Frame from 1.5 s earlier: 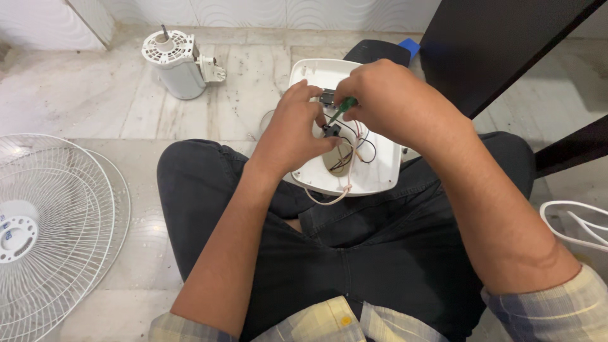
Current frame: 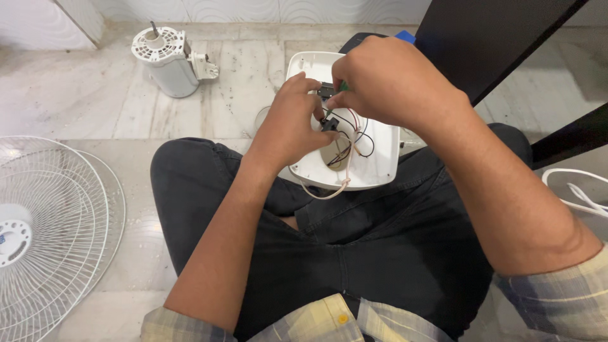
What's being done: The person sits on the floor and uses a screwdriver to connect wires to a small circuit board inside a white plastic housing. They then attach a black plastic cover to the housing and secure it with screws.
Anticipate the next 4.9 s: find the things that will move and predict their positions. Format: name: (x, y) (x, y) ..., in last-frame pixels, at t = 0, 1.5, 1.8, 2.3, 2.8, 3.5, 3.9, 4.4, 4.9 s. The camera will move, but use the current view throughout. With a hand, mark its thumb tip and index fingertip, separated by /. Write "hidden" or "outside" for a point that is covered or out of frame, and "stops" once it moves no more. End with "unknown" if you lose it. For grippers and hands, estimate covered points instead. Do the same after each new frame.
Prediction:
green-handled screwdriver: (342, 89) (334, 103) (329, 110) (336, 106) (339, 105) (338, 101) (339, 102) (339, 103) (337, 114)
right hand: (332, 106)/(345, 89) (338, 111)/(328, 100) (344, 103)/(323, 116) (349, 110)/(329, 109) (348, 108)/(337, 103) (345, 107)/(332, 98) (340, 115)/(340, 102) (341, 108)/(344, 102) (345, 119)/(341, 115)

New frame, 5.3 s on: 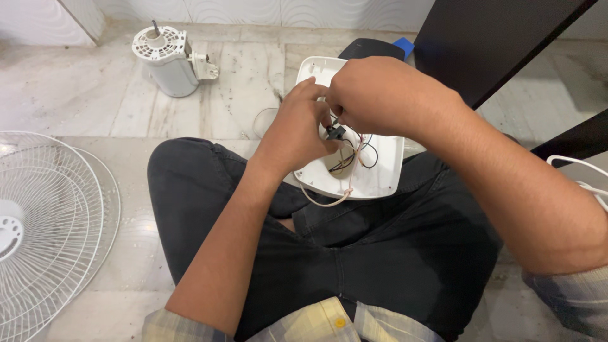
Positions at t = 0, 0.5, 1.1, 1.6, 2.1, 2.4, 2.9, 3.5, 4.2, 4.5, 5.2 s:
left hand: (335, 150)/(327, 132) (331, 144)/(318, 126) (334, 145)/(330, 122) (336, 149)/(324, 130) (338, 146)/(341, 115) (340, 144)/(328, 127) (337, 143)/(336, 120) (341, 143)/(332, 120) (342, 149)/(325, 127) stops

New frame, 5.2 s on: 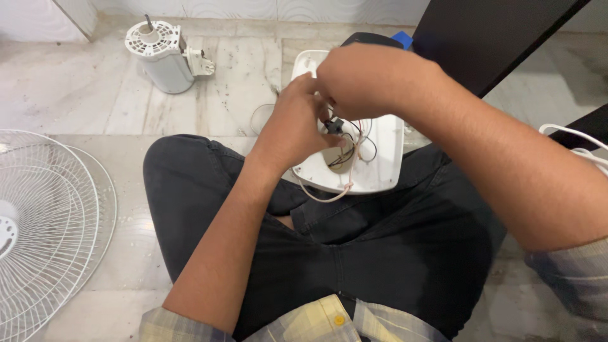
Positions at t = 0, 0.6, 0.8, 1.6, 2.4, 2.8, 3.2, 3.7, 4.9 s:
green-handled screwdriver: hidden (350, 95) (351, 99) (355, 94) (355, 91) (341, 89) (344, 96) (337, 104) (354, 94)
right hand: (342, 102)/(345, 102) (351, 104)/(342, 90) (348, 115)/(338, 98) (360, 108)/(348, 96) (360, 105)/(348, 95) (343, 100)/(326, 92) (354, 105)/(346, 93) (347, 105)/(342, 94) (349, 103)/(361, 96)

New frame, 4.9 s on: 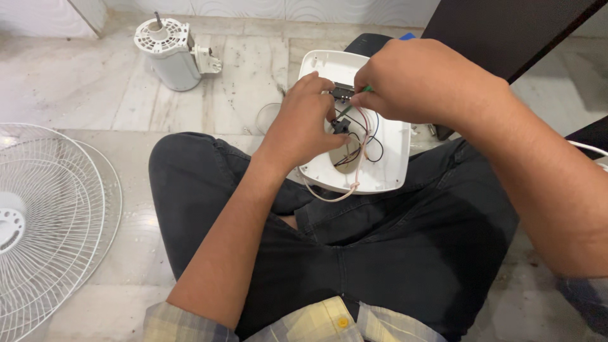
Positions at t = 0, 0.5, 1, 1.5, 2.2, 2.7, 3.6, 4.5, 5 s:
green-handled screwdriver: (362, 93) (352, 104) (351, 105) (352, 103) (354, 95) (347, 102) (347, 103) (346, 99) (346, 109)
right hand: (357, 102)/(369, 94) (356, 100)/(381, 97) (354, 102)/(378, 97) (357, 99)/(377, 95) (363, 100)/(348, 95) (360, 103)/(348, 98) (348, 98)/(366, 89) (354, 104)/(348, 95) (349, 106)/(354, 98)

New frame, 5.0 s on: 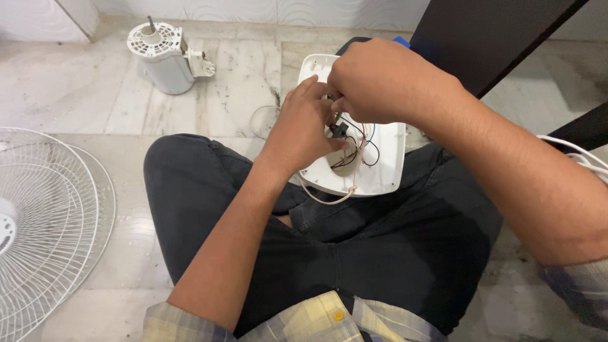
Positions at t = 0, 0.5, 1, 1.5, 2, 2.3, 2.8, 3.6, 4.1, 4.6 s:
green-handled screwdriver: (338, 110) (342, 107) (379, 87) (370, 106) (371, 108) (374, 106) (370, 110) (370, 111) (407, 75) outside
white plastic housing with wiring: (351, 125) (346, 120) (339, 118) (339, 118) (340, 119) (340, 120) (334, 124) (337, 125) (326, 112) (355, 59)
left hand: (342, 148)/(330, 127) (336, 137)/(320, 121) (327, 137)/(315, 122) (327, 137)/(317, 121) (336, 138)/(319, 123) (335, 131)/(320, 111) (329, 134)/(317, 115) (315, 124)/(305, 101) (274, 102)/(275, 86) (292, 78)/(270, 25)
right hand: (341, 107)/(346, 99) (341, 100)/(360, 99) (374, 91)/(382, 85) (363, 106)/(365, 101) (366, 110)/(369, 104) (371, 108)/(373, 104) (367, 112)/(370, 108) (367, 113)/(371, 108) (409, 81)/(402, 85) outside/(408, 14)

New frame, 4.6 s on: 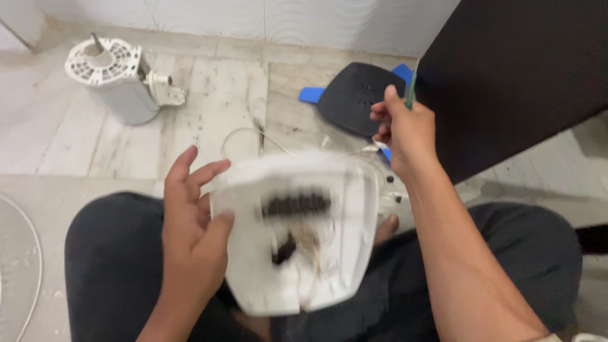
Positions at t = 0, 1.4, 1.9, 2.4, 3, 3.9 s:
green-handled screwdriver: (410, 95) (389, 112) (413, 90) (472, 113) (392, 273) (342, 298)
white plastic housing with wiring: (295, 231) hidden hidden (171, 321) (171, 321) (224, 337)
black vented plastic cover: (359, 99) (344, 131) (342, 97) (306, 76) (295, 211) (280, 240)
left hand: (229, 218)/(202, 154) (311, 113)/(312, 109) (295, 84)/(301, 68) (162, 104)/(172, 93) (182, 323)/(177, 307) (184, 334)/(160, 295)
right hand: (389, 89)/(379, 109) (376, 113)/(372, 111) (391, 87)/(388, 79) (393, 119)/(399, 86) (350, 274)/(363, 240) (328, 294)/(333, 265)

